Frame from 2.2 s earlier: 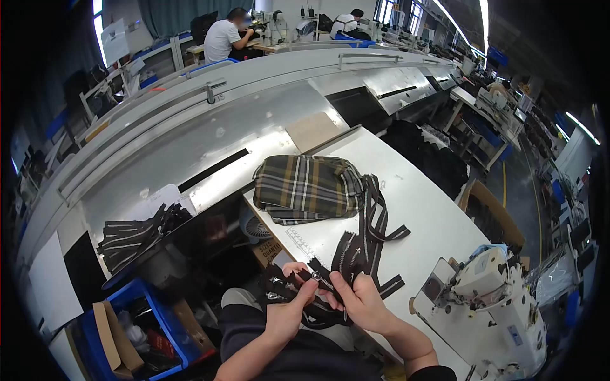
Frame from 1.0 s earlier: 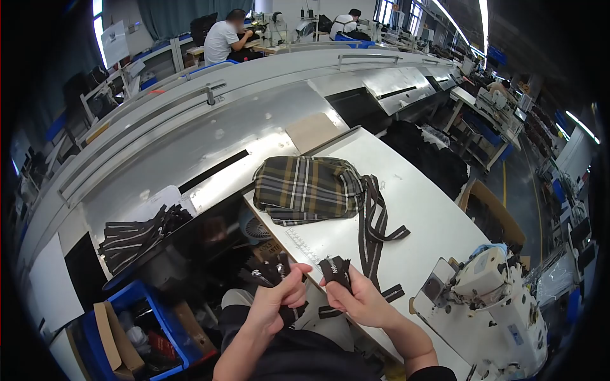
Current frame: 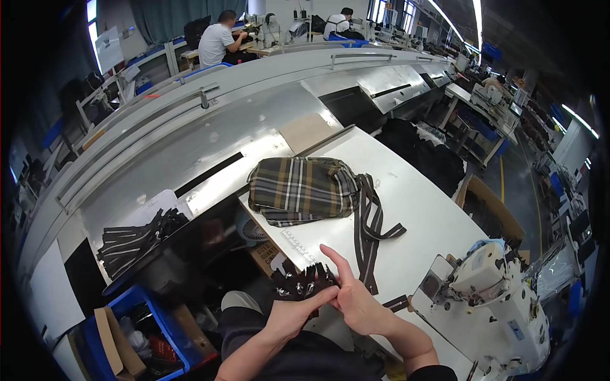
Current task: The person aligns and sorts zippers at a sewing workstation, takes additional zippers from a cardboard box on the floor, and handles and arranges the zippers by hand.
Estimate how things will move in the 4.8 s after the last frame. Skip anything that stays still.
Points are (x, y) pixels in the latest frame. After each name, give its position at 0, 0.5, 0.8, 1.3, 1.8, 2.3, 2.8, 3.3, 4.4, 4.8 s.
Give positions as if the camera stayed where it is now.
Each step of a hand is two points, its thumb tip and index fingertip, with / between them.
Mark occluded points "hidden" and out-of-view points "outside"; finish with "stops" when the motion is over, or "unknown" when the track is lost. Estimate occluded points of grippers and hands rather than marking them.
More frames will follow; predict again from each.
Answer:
bunch of dark brown zippers: (303, 284) (121, 288) (85, 211) (141, 233) (135, 237) hidden hidden hidden hidden hidden
few dark brown zippers: (368, 227) (368, 227) (368, 227) (369, 232) (374, 232) (318, 256) (291, 286) (293, 288) (161, 298) (92, 218)
left hand: (334, 290)/(329, 272) (68, 270)/(84, 240) (105, 195)/(108, 181) (151, 242)/(147, 218) (149, 245)/(139, 220) (254, 274)/(267, 267) (248, 275)/(255, 270) (286, 287)/(290, 276) (129, 256)/(151, 279) (115, 195)/(116, 186)
right hand: (336, 285)/(328, 252) (345, 266)/(342, 245) (357, 225)/(361, 212) (355, 212)/(382, 197) (373, 213)/(376, 213) (316, 261)/(302, 266) (309, 277)/(293, 288) (304, 288)/(298, 306) (289, 300)/(286, 297) (283, 302)/(282, 297)

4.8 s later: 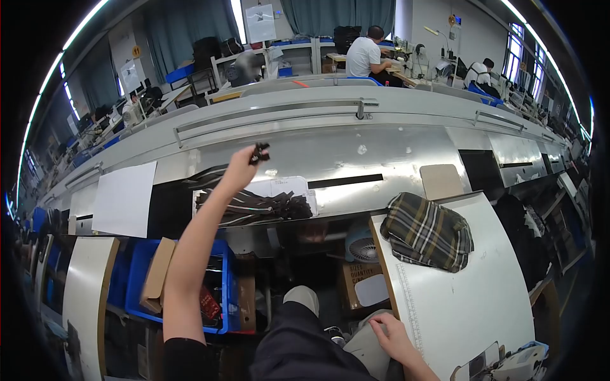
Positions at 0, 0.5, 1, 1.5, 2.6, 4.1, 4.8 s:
open cardboard box: hidden (184, 370) (184, 370) (191, 371) outside stops
large bundle of dark brown zippers: hidden hidden (203, 366) (203, 366) (214, 366) (251, 376) (170, 373)
left hand: (263, 160)/(266, 153) (266, 240)/(262, 221) (186, 370)/(185, 369) outside (234, 367)/(213, 364) (278, 372)/(276, 373) outside/(184, 378)
right hand: (372, 325)/(373, 321) (360, 334)/(360, 329) (260, 335)/(251, 331) (189, 331)/(191, 322) (194, 330)/(193, 326) (190, 329)/(190, 326) (176, 354)/(173, 341)

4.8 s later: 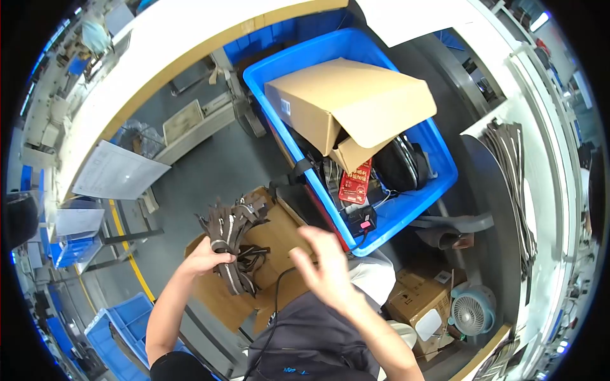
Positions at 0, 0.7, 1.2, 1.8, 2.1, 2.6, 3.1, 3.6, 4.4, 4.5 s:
large bundle of dark brown zippers: (232, 243) hidden hidden outside outside stops
right hand: (294, 256)/(307, 228) outside unknown

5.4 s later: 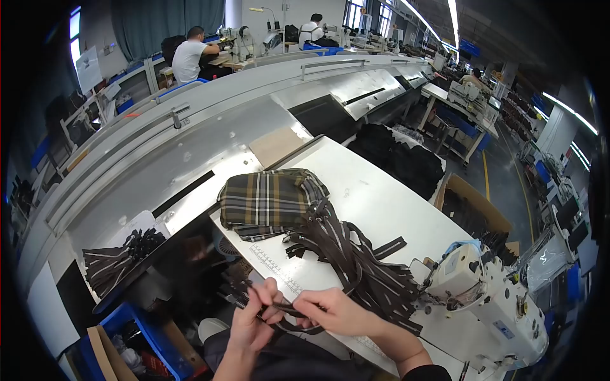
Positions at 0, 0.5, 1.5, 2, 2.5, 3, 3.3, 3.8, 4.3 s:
bunch of dark brown zippers: (272, 307) (209, 311) (283, 285) (292, 284) (294, 287) (122, 277) (54, 229) (125, 254) (122, 255)
left hand: (246, 287)/(266, 304) (202, 291)/(218, 299) (281, 272)/(281, 275) (297, 274)/(304, 278) (314, 284)/(315, 267) (93, 226)/(121, 231) (62, 187)/(59, 185) (136, 256)/(128, 236) (132, 256)/(116, 238)
right hand: (299, 308)/(293, 310) (339, 230)/(343, 231) (321, 272)/(313, 273) (318, 276)/(304, 289) (313, 290)/(311, 283) (315, 275)/(317, 275) (328, 253)/(327, 257) (373, 233)/(378, 232) (370, 209)/(365, 214)

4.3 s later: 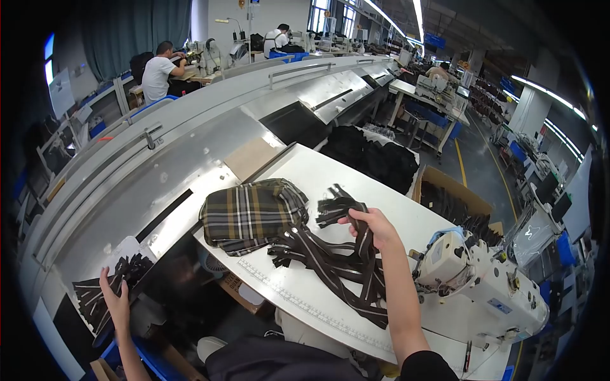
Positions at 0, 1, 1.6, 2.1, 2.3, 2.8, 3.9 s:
bunch of dark brown zippers: (355, 224) (324, 255) (319, 259) (321, 257) (312, 262) (325, 270) (306, 263)
left hand: (123, 285)/(105, 267) (274, 256)/(292, 257) (264, 254)/(285, 259) (258, 265)/(273, 264) (278, 261)/(284, 262) (262, 274)/(269, 269) (291, 250)/(307, 250)
right hand: (351, 211)/(347, 217) (322, 269)/(314, 263) (314, 269)/(308, 269) (317, 262)/(313, 267) (311, 270)/(311, 277) (343, 235)/(334, 248) (317, 270)/(314, 279)

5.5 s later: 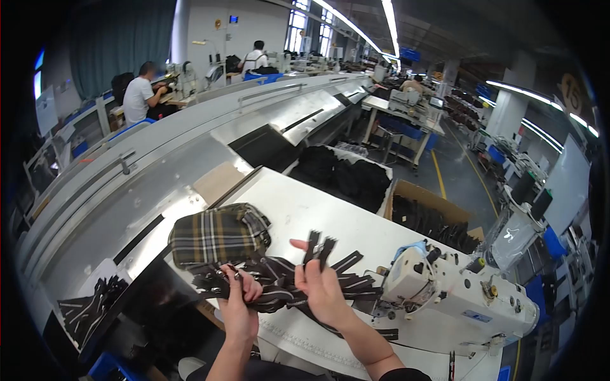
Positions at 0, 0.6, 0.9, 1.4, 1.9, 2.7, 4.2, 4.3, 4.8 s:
large bundle of dark brown zippers: (348, 283) (348, 283) (348, 283) (348, 283) (348, 283) (348, 283) (348, 283) (303, 278) (274, 278)
bunch of dark brown zippers: (267, 286) (271, 288) (269, 287) (211, 209) (31, 262) (89, 304) hidden hidden hidden
dark brown zipper: hidden hidden hidden hidden hidden hidden (194, 351) (193, 347) (214, 335)
left hand: (228, 269)/(241, 275) (275, 277)/(281, 263) (289, 287)/(291, 290) (205, 150)/(219, 187) (28, 203)/(26, 223) (112, 299)/(95, 278) (175, 335)/(199, 353) (177, 331)/(199, 345) (208, 314)/(222, 316)
right hand: (313, 260)/(293, 244) (307, 253)/(295, 251) (290, 259)/(279, 262) (283, 275)/(286, 277) (288, 259)/(289, 268) (288, 258)/(288, 254) (281, 279)/(288, 267) (280, 277)/(285, 266) (324, 234)/(318, 237)

